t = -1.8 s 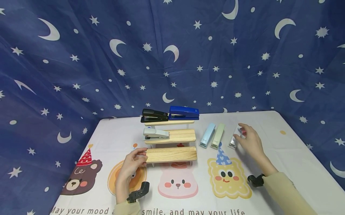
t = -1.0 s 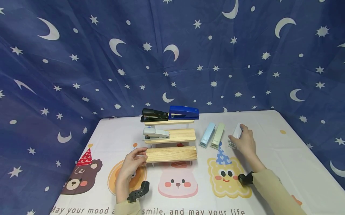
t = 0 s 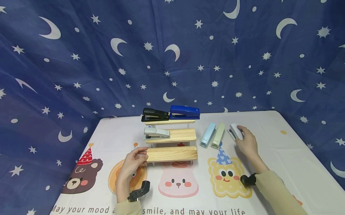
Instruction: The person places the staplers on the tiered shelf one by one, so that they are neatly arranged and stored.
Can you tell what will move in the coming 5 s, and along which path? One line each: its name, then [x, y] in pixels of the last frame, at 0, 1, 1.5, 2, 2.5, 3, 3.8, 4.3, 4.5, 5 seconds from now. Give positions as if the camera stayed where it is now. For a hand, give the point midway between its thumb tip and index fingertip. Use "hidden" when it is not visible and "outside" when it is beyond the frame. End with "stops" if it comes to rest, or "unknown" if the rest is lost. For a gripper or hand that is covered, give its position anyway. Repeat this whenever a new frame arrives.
white stapler: [236, 133] [237, 129] [233, 128] [226, 128] [218, 129] [208, 129] [193, 130] [187, 131] stops
right hand: [238, 132] [240, 129] [235, 127] [229, 127] [220, 129] [211, 129] [194, 127] [188, 129] [186, 128] [184, 128]

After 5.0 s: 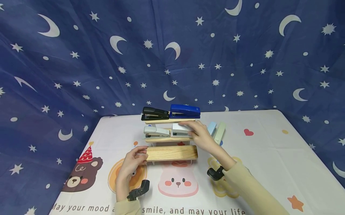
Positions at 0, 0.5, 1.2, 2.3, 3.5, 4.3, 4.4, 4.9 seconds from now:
right hand: [184, 128] [183, 127] [190, 125] [214, 125] [219, 129] [221, 131] [222, 131] [224, 131]

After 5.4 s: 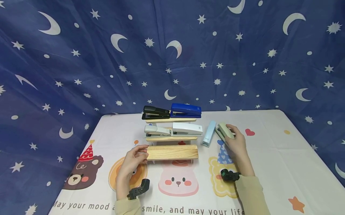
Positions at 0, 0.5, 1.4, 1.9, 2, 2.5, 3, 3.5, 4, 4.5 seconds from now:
pale green stapler: [225, 132] [228, 127] [228, 124] [221, 126] [218, 127] [204, 131] [188, 137] [172, 144] [162, 147] [160, 149]
right hand: [227, 130] [230, 126] [230, 122] [222, 125] [220, 126] [205, 131] [188, 137] [171, 144] [162, 146] [159, 147]

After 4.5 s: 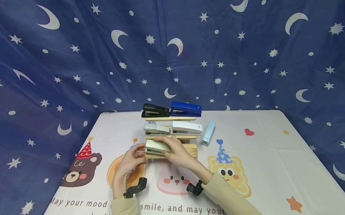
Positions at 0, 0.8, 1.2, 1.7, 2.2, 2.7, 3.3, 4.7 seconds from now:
right hand: [158, 145] [157, 147] [158, 147] [162, 144] [174, 135] [193, 125] [211, 120] [211, 127]

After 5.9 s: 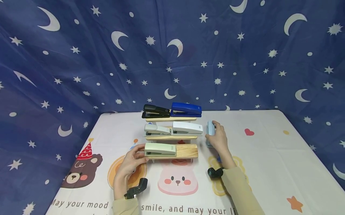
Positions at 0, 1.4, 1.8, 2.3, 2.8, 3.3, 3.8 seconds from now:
light blue stapler: [210, 131] [221, 135] [222, 139] [222, 146] [213, 149] [199, 150] [193, 150]
right hand: [210, 128] [222, 133] [223, 138] [223, 144] [214, 147] [200, 149] [193, 149]

